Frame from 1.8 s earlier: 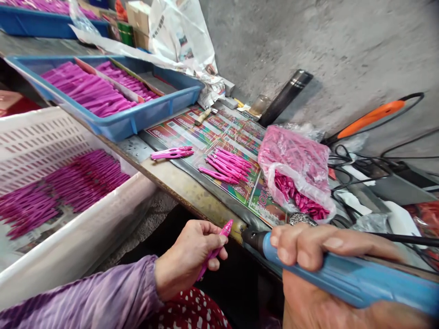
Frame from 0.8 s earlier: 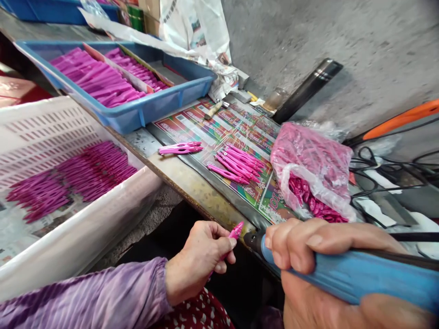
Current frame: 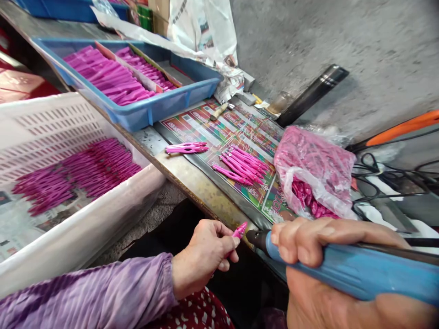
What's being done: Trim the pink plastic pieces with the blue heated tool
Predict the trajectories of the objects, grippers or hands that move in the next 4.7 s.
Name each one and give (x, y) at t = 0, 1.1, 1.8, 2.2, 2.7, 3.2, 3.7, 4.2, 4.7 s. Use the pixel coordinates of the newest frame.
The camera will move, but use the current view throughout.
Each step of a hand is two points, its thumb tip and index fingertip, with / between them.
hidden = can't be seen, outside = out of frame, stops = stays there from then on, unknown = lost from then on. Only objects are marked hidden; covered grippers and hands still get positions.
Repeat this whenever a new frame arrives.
blue heated tool: (370, 272) (415, 305) outside outside outside (401, 225) (417, 234) (424, 241) outside
pink plastic piece: (230, 244) (210, 201) (190, 145) hidden hidden hidden hidden hidden hidden
pink plastic piece: (231, 175) (231, 175) (231, 175) (231, 175) (232, 179) (225, 176) (231, 191) (235, 203) (240, 210)
left hand: (242, 238)/(237, 244) (214, 203)/(213, 210) (215, 163)/(216, 166) (236, 181)/(232, 183) (233, 182)/(233, 182) (237, 181)/(238, 180) (241, 192)/(243, 197) (244, 205)/(246, 209) (250, 211)/(240, 218)

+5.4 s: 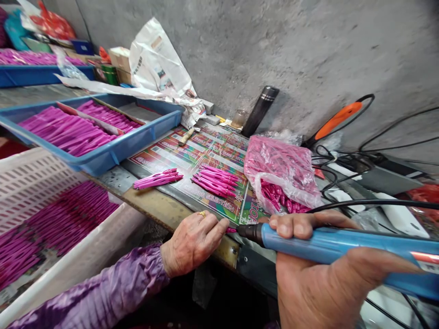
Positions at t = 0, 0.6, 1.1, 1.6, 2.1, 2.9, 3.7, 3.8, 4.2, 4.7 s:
blue heated tool: (357, 253) (361, 258) (363, 262) (364, 264) (363, 264) (362, 266) (363, 304) (356, 306) (335, 314) (322, 309)
pink plastic piece: (216, 228) (216, 230) (217, 229) (217, 230) (217, 230) (217, 228) (207, 259) (206, 263) (203, 278) (205, 278)
left hand: (223, 230)/(229, 224) (222, 231)/(227, 228) (223, 232)/(227, 229) (223, 232)/(227, 229) (222, 232)/(226, 230) (220, 230)/(227, 229) (227, 256)/(221, 262) (224, 259)/(219, 263) (225, 265)/(215, 268) (226, 266)/(216, 270)
right hand: outside/(318, 229) outside/(322, 236) outside/(325, 240) outside/(324, 239) outside/(326, 240) outside/(324, 244) unknown

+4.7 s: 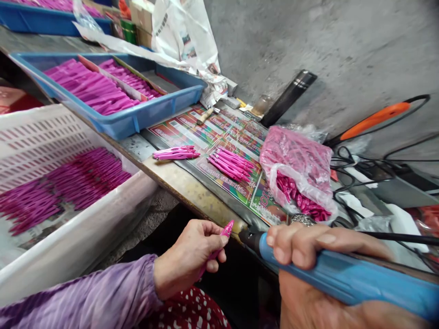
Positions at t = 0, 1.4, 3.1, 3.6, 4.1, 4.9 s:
blue heated tool: (362, 281) (331, 270) (312, 240) (351, 255) (390, 270) (415, 266)
pink plastic piece: (217, 247) (219, 243) (220, 243) (206, 207) (179, 159) hidden
left hand: (237, 240)/(225, 242) (231, 235)/(225, 242) (229, 235)/(225, 240) (209, 207)/(208, 215) (192, 161)/(193, 165) (236, 175)/(234, 178)

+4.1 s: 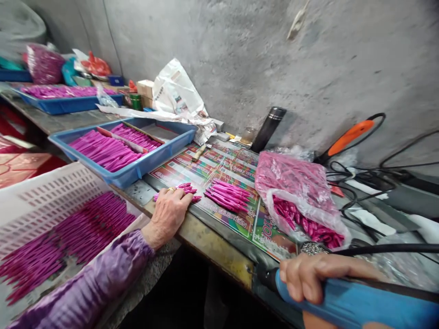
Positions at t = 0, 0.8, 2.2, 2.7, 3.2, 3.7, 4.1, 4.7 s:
blue heated tool: (370, 306) (398, 298) (407, 258) (422, 267) (408, 287) (398, 288) (397, 289) (403, 293)
pink plastic piece: hidden hidden (230, 206) (233, 223) (241, 252) stops
left hand: (190, 198)/(192, 200) (234, 206)/(233, 209) (237, 211)/(240, 208) (242, 225)/(247, 227) (248, 251)/(244, 261) (246, 256)/(243, 267) (246, 255)/(252, 254) (248, 257)/(254, 254)
right hand: outside/(327, 274) (425, 323)/(334, 270) (342, 223)/(342, 231) (360, 232)/(352, 234) outside/(360, 258) outside/(368, 266) outside/(356, 263) outside/(361, 269)

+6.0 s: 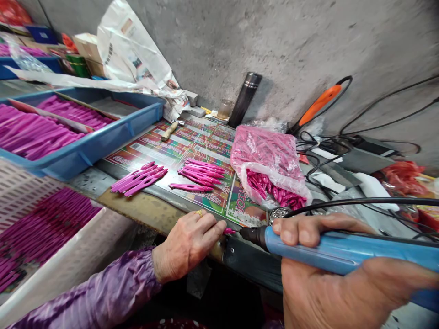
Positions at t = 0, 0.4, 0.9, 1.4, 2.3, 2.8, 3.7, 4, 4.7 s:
blue heated tool: (362, 256) (365, 258) (378, 276) (385, 315) (311, 314) (292, 305) (246, 267) (253, 268) (259, 280)
pink plastic piece: (213, 230) (213, 230) (213, 229) (202, 242) (192, 278) (197, 272) (200, 266) stops
left hand: (218, 230)/(226, 228) (219, 231)/(225, 228) (217, 231)/(221, 234) (207, 242)/(213, 247) (209, 261)/(203, 265) (210, 256)/(205, 265) (210, 256)/(208, 262) stops

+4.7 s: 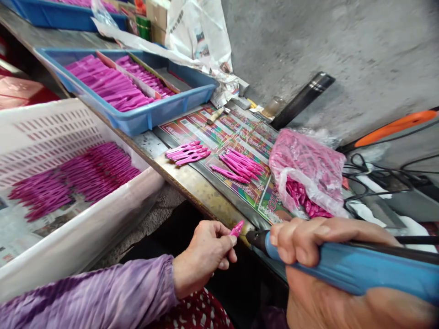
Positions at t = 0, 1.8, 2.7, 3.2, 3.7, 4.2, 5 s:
blue heated tool: (369, 271) (369, 264) (364, 265) (362, 273) (359, 268) (377, 283) (403, 312)

